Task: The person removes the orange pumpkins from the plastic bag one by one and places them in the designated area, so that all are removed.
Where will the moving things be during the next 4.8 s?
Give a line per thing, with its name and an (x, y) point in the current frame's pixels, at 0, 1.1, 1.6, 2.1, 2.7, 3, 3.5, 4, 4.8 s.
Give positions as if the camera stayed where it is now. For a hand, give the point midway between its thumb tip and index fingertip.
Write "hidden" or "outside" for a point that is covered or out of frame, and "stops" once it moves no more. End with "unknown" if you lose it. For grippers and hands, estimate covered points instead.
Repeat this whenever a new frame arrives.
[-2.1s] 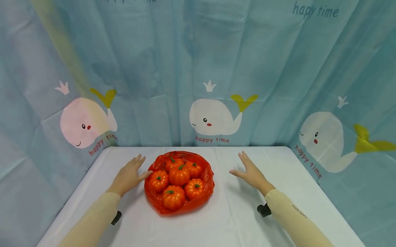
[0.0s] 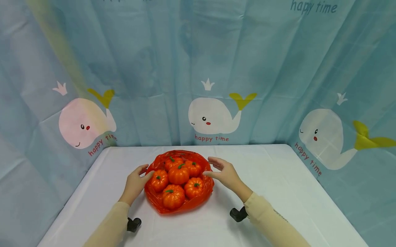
right hand: (201, 166) (186, 169) (182, 170) (181, 169) (180, 169) (179, 169) (177, 169) (175, 170) (173, 171)

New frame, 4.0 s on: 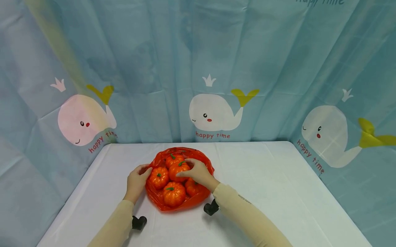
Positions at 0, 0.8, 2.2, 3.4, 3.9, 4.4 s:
small orange pumpkin: (179, 171) (178, 170) (180, 168) (184, 165) (188, 163) (191, 164)
right hand: (176, 168) (173, 169) (176, 168) (180, 164) (183, 161) (186, 162)

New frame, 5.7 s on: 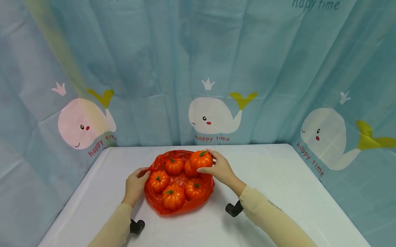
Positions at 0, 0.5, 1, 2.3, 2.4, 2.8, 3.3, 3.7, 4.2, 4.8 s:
small orange pumpkin: (201, 161) (206, 159) (211, 158) (224, 156) (225, 156) (229, 157) (232, 158) (234, 160) (235, 162) (234, 164)
right hand: (197, 159) (202, 158) (207, 157) (222, 155) (223, 155) (227, 155) (231, 157) (233, 159) (234, 161) (233, 163)

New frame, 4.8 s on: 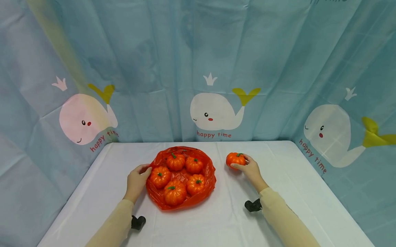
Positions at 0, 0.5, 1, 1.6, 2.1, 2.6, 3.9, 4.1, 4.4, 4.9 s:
right hand: (235, 160) (233, 162) (233, 163) (232, 165) (232, 165) (238, 161) (198, 157) (191, 158) (180, 161) (166, 167)

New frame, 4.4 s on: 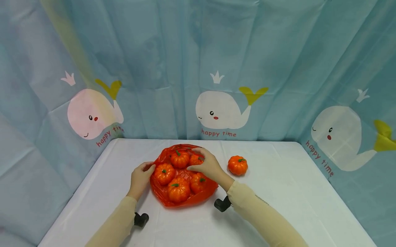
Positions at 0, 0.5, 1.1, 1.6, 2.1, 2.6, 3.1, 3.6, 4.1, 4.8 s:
small orange pumpkin: (165, 174) (165, 174) (165, 174) (165, 174) (165, 174) (164, 174) (164, 174) (164, 172) (169, 169) (179, 164)
right hand: (184, 159) (170, 165) (159, 169) (158, 170) (158, 171) (157, 173) (158, 173) (158, 172) (163, 168) (175, 162)

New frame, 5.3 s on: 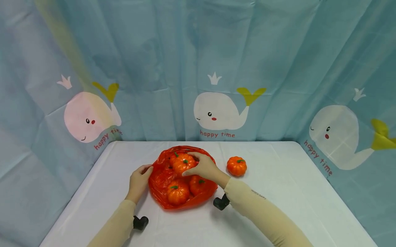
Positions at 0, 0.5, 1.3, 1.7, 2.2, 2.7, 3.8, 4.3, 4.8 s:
small orange pumpkin: (184, 165) (190, 164) (202, 162) (210, 160) (219, 158) (227, 157) (241, 154) (248, 152) (254, 152)
right hand: (180, 164) (186, 162) (199, 160) (206, 159) (215, 157) (224, 156) (239, 153) (246, 151) (253, 151)

